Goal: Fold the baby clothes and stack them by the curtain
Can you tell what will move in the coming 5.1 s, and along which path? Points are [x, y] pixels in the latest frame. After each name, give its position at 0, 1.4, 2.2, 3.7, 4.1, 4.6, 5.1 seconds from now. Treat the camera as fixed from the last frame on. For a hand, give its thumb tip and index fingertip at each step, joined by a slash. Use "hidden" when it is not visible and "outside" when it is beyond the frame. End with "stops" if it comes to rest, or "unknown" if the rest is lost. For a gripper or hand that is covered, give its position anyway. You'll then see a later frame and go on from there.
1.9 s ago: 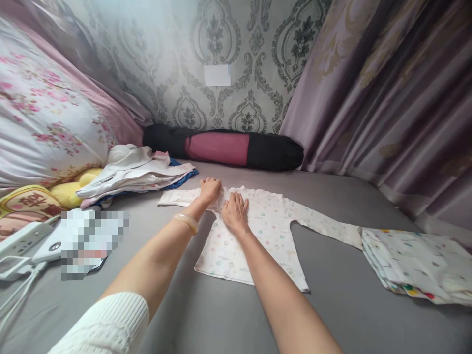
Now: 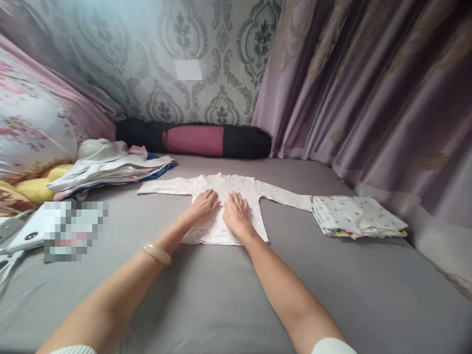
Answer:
left hand: [218, 202]/[220, 196] [243, 199]/[248, 195] [250, 200]/[252, 193] [251, 199]/[252, 193] [251, 199]/[253, 193] [254, 194]/[252, 190] [259, 196]/[255, 181]
right hand: [227, 204]/[227, 195] [254, 192]/[251, 192] [296, 195]/[300, 193] [298, 199]/[299, 199] [297, 195]/[295, 191] [301, 183]/[298, 182] [305, 166]/[304, 169]

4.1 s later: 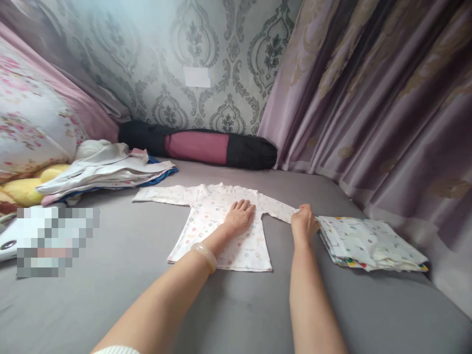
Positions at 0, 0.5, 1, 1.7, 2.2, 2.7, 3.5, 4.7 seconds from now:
left hand: [253, 215]/[255, 207] [257, 208]/[254, 204] [262, 211]/[258, 194] [255, 205]/[251, 192] [207, 197]/[212, 192] [206, 196]/[210, 188] [209, 203]/[214, 186] [209, 201]/[214, 194]
right hand: [303, 214]/[300, 208] [307, 201]/[304, 199] [314, 185]/[312, 187] [294, 181]/[292, 183] [269, 172]/[270, 171] unknown

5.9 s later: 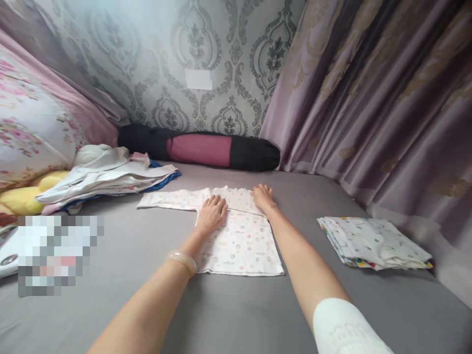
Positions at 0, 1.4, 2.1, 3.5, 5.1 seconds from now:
left hand: [225, 207]/[226, 202] [224, 205]/[222, 202] [222, 205]/[221, 199] [207, 201]/[208, 190] [156, 187]/[154, 187]
right hand: [253, 192]/[253, 193] [239, 200]/[243, 191] [231, 199]/[235, 190] [209, 198]/[210, 191] [199, 203]/[208, 191]

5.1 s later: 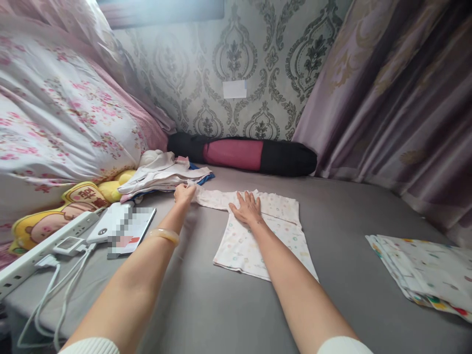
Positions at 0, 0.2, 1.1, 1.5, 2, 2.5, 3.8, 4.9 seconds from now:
left hand: [195, 187]/[194, 187] [206, 176]/[206, 177] [271, 198]/[271, 201] [236, 207]/[239, 195] [236, 209]/[242, 200] [253, 204]/[253, 197] [258, 206]/[254, 200] [256, 204]/[248, 194]
right hand: [230, 204]/[238, 194] [245, 193]/[246, 187] [292, 197]/[274, 199] [277, 203]/[277, 199] [288, 210]/[288, 204] [266, 205]/[262, 197] [270, 204]/[269, 200] [275, 208]/[282, 199]

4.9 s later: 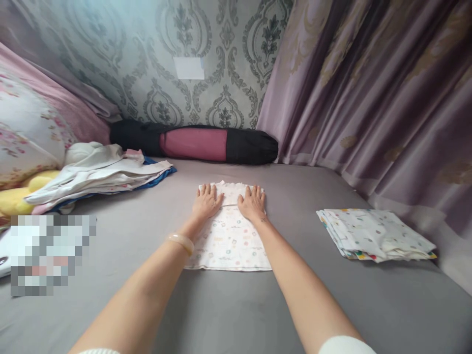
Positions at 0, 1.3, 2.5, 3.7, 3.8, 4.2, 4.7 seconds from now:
white dotted long-sleeve baby shirt: [231, 225] [231, 225] [229, 232] [230, 206] [230, 204] [232, 199] [231, 199]
left hand: [222, 195]/[214, 186] [213, 211]/[209, 198] [189, 251]/[188, 241] [198, 196]/[198, 199] [199, 193]/[200, 196] [202, 186]/[203, 189] [202, 186]/[202, 189]
right hand: [241, 196]/[248, 187] [251, 211]/[255, 198] [278, 268]/[265, 254] [264, 198]/[263, 199] [263, 195]/[262, 197] [262, 190]/[263, 191] [262, 190]/[264, 191]

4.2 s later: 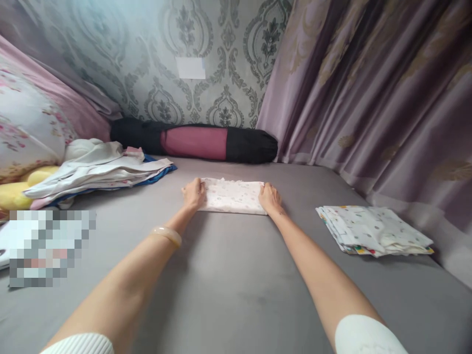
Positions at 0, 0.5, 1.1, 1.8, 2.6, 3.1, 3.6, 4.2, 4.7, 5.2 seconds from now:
left hand: [203, 183]/[204, 186] [203, 183]/[202, 187] [224, 187]/[221, 180] [227, 193]/[226, 185] [226, 194]/[223, 185] [223, 193]/[220, 184] [218, 190]/[210, 183] [215, 189]/[213, 184] [210, 183]/[211, 184] [211, 181]/[210, 181]
right hand: [263, 187]/[263, 188] [262, 187]/[264, 188] [240, 188]/[239, 180] [230, 194]/[228, 184] [232, 192]/[235, 185] [236, 193]/[237, 185] [238, 191]/[252, 184] [248, 193]/[250, 185] [255, 185]/[253, 184] [256, 184]/[253, 181]

